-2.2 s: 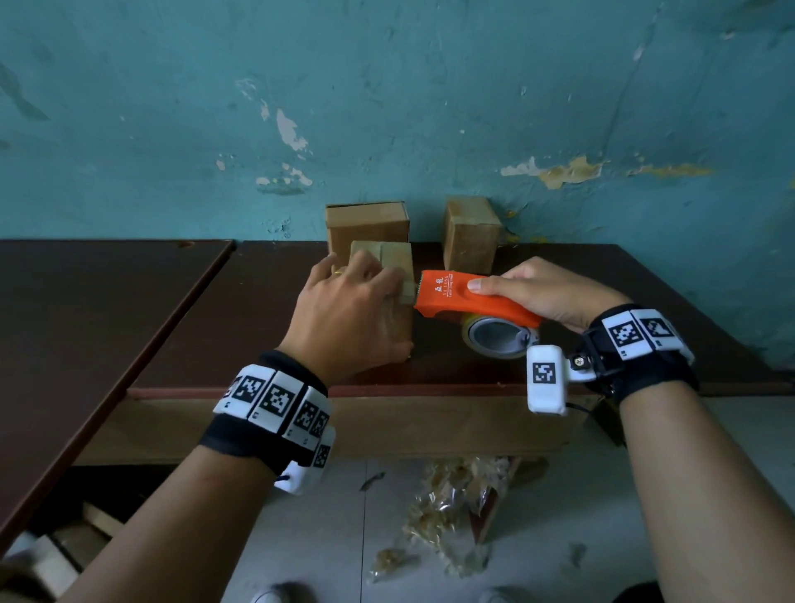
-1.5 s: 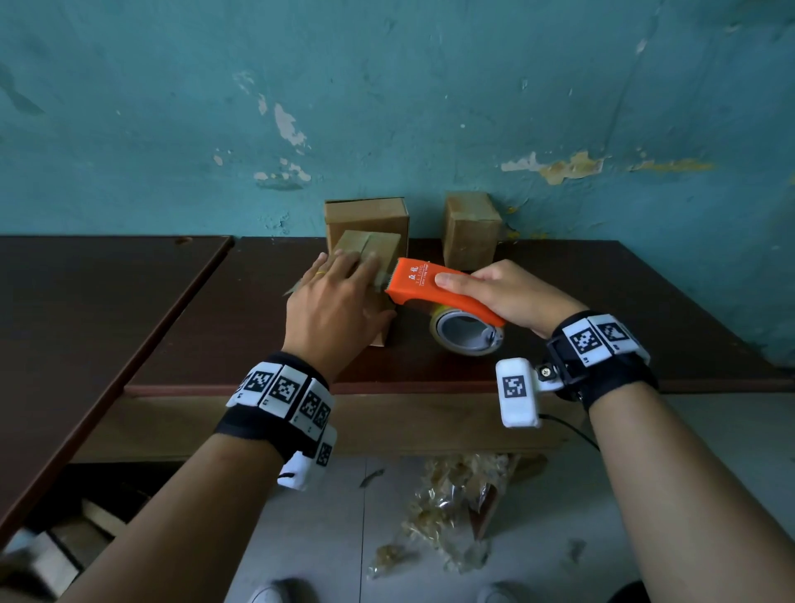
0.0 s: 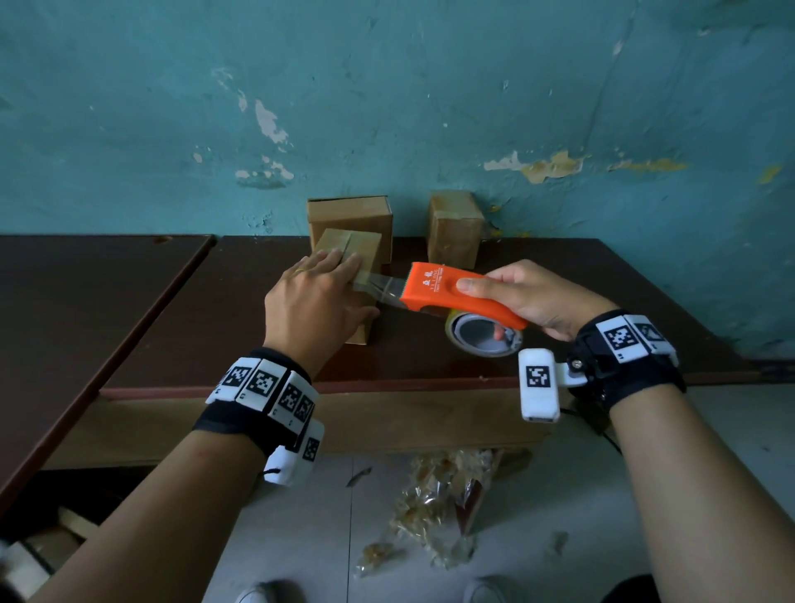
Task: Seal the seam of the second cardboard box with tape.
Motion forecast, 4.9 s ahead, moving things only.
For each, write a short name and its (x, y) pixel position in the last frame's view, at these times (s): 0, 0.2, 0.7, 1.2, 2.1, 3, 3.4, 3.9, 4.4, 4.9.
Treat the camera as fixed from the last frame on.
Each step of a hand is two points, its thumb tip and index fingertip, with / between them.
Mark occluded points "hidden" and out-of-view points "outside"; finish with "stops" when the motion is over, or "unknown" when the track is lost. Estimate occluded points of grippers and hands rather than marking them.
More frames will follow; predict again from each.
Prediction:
orange tape dispenser: (466, 305) (462, 309) (442, 321) (438, 326) (452, 282) (431, 306) (437, 294) stops
left hand: (370, 320)/(350, 273) (373, 315)/(351, 273) (376, 294)/(351, 266) (372, 299)/(351, 268) (380, 286)/(351, 263) (378, 286)/(349, 264) (399, 289)/(345, 259) (334, 242)/(313, 235) (310, 267)/(310, 280) (310, 283)/(315, 283)
right hand: (464, 281)/(467, 303) (451, 282)/(464, 309) (424, 289)/(445, 320) (419, 296)/(427, 318) (444, 270)/(472, 292) (409, 253)/(419, 269) (381, 267)/(376, 293) (388, 271)/(384, 278) (381, 274)/(386, 277) (382, 283)/(381, 285)

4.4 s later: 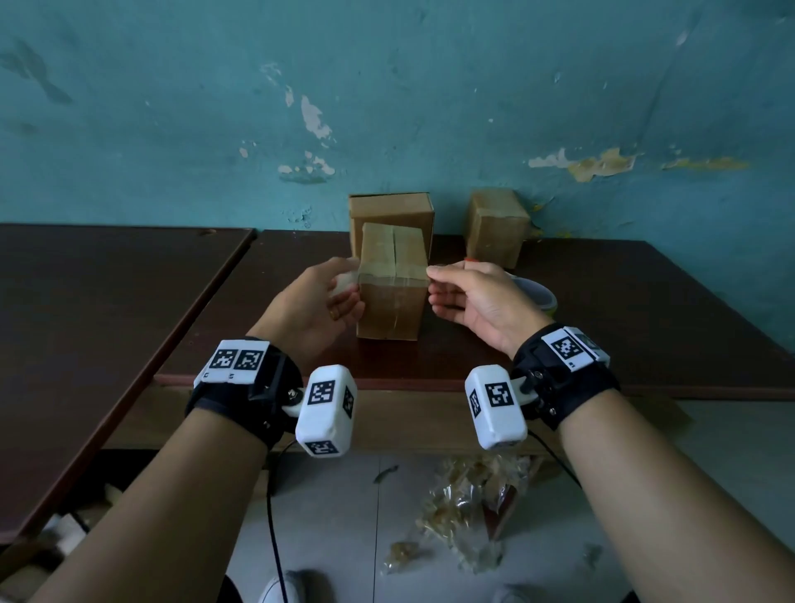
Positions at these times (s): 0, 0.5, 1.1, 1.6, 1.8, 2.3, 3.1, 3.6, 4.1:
left hand: (357, 263)/(354, 275) (356, 279)/(361, 279) (353, 294)/(355, 289) (355, 281)/(359, 271) (354, 279)/(355, 269) (356, 286)/(365, 259) (365, 290)/(364, 261) stops
right hand: (429, 272)/(433, 275) (429, 281)/(428, 283) (425, 302)/(434, 299) (438, 289)/(443, 276) (436, 289)/(441, 275) (438, 296)/(427, 264) (429, 295)/(424, 266) (422, 295)/(422, 270) (423, 291)/(422, 270)

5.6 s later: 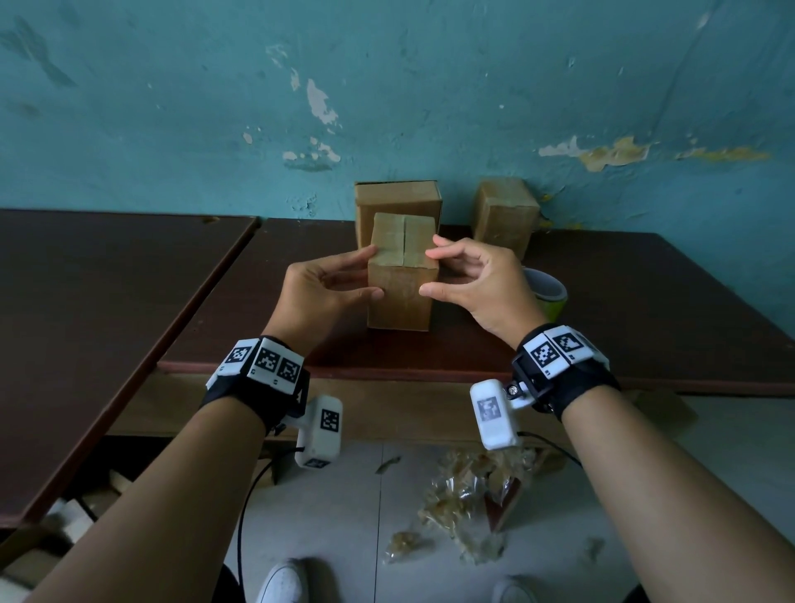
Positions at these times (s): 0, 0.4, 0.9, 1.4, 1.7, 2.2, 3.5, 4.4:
narrow cardboard box with taped top: (402, 272) (402, 272) (401, 272) (401, 272) (401, 272) (401, 271) (445, 264) (453, 249)
left hand: (378, 296)/(370, 249) (375, 272)/(374, 253) (394, 242)/(376, 251) (400, 259)/(375, 256) (399, 268)/(375, 257) (387, 282)/(369, 252) (436, 246)/(425, 237) (449, 241)/(438, 229)
right hand: (425, 295)/(431, 257) (428, 284)/(431, 260) (415, 254)/(429, 265) (413, 268)/(427, 259) (413, 268)/(427, 257) (419, 280)/(429, 258) (459, 246)/(467, 235) (460, 238)/(470, 219)

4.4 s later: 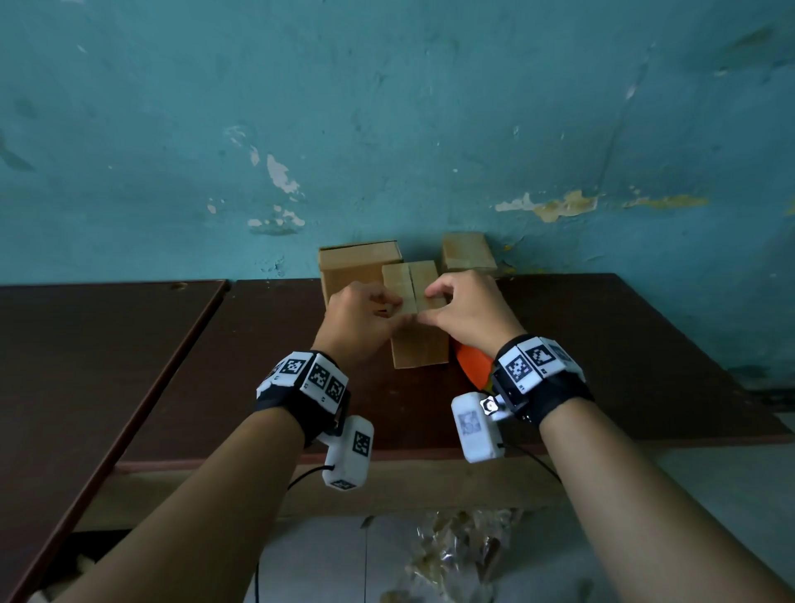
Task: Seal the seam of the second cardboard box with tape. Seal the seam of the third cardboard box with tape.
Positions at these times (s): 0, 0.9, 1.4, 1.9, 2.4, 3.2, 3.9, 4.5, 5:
narrow cardboard box with taped top: (416, 315) (435, 280) (442, 265) (437, 258) (422, 272) stops
plain brown cardboard box: (358, 271) (358, 271) (358, 271) (358, 271) (357, 275) (357, 274) (361, 333) (396, 353) (396, 351)
left hand: (409, 314)/(398, 301) (425, 286)/(421, 275) (432, 274)/(429, 262) (425, 277)/(425, 246) (339, 247)/(312, 230) (361, 277)/(332, 255) (364, 333)/(337, 298) (374, 323)/(369, 302) (356, 309)/(372, 296)
right hand: (418, 312)/(428, 290) (438, 284)/(443, 271) (452, 274)/(447, 258) (447, 271)/(453, 251) (359, 255)/(377, 237) (346, 291)/(368, 254) (356, 346)/(377, 310) (404, 332)/(402, 312) (415, 326)/(408, 312)

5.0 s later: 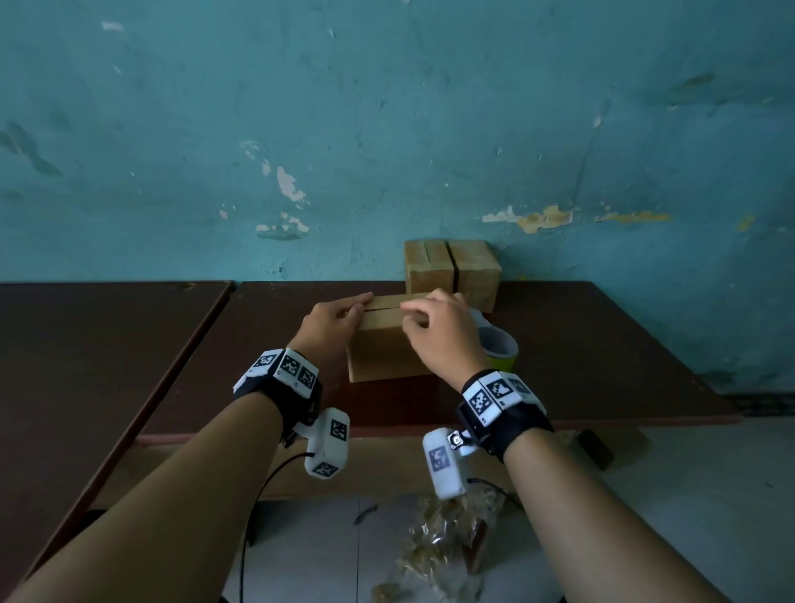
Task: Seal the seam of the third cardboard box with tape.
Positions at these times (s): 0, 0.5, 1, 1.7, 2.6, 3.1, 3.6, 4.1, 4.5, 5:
orange tape dispenser: (492, 341) (472, 332) (472, 312) (413, 263) (388, 272) (395, 273) (411, 272) (409, 272) (413, 271) (424, 268)
left hand: (357, 302)/(371, 291) (359, 303)/(373, 292) (359, 303)/(376, 293) (334, 246)/(352, 254) (327, 280)/(313, 266) (333, 281)/(317, 272) (336, 283)/(321, 274) (332, 287)/(318, 279) (328, 285)/(315, 279) (328, 290)/(315, 286)
right hand: (410, 315)/(404, 304) (458, 334)/(476, 325) (466, 322)/(473, 334) (406, 246)/(431, 272) (380, 255)/(403, 273) (386, 257)/(406, 271) (398, 254)/(428, 271) (398, 253)/(429, 271) (398, 254)/(432, 273) (410, 251)/(450, 264)

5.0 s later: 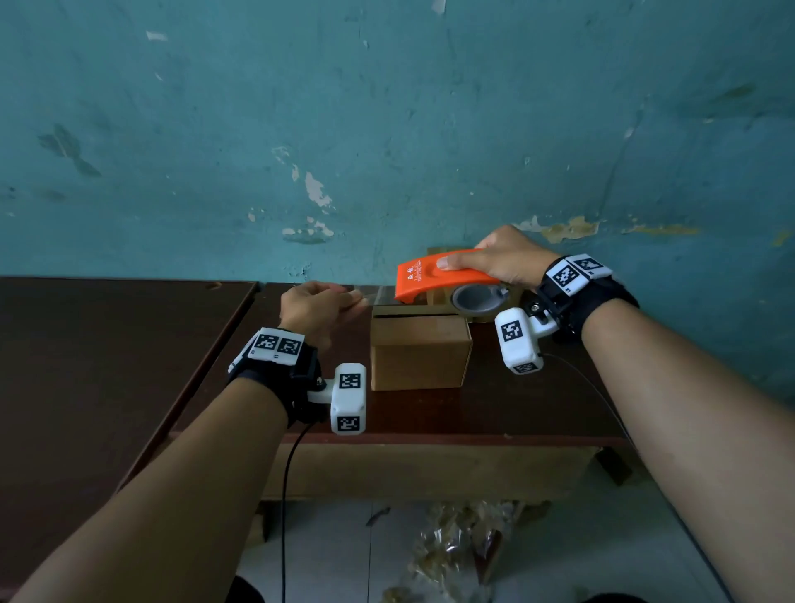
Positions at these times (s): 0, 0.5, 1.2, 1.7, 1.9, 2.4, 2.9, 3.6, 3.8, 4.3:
orange tape dispenser: (452, 280) (481, 286) (469, 301) (468, 303) (467, 303) (467, 303) (468, 304) (467, 304) (466, 305) (431, 305)
plain brown cardboard box: (420, 348) (420, 348) (420, 348) (420, 348) (420, 348) (420, 348) (420, 348) (418, 346) (417, 345) (382, 345)
left hand: (355, 298)/(342, 293) (340, 311)/(328, 306) (336, 325)/(320, 319) (346, 338)/(329, 331) (356, 341)/(344, 336) (364, 340)/(350, 340) (366, 342)/(352, 340) (363, 329)/(374, 322) (361, 330)/(381, 319) (340, 294)/(350, 322)
right hand: (439, 263)/(477, 276) (462, 262)/(506, 275) (451, 284)/(490, 295) (449, 286)/(488, 297) (448, 286)/(487, 298) (448, 288)/(485, 298) (451, 287)/(486, 297) (451, 288)/(487, 297) (450, 287)/(486, 298) (418, 284)/(455, 298)

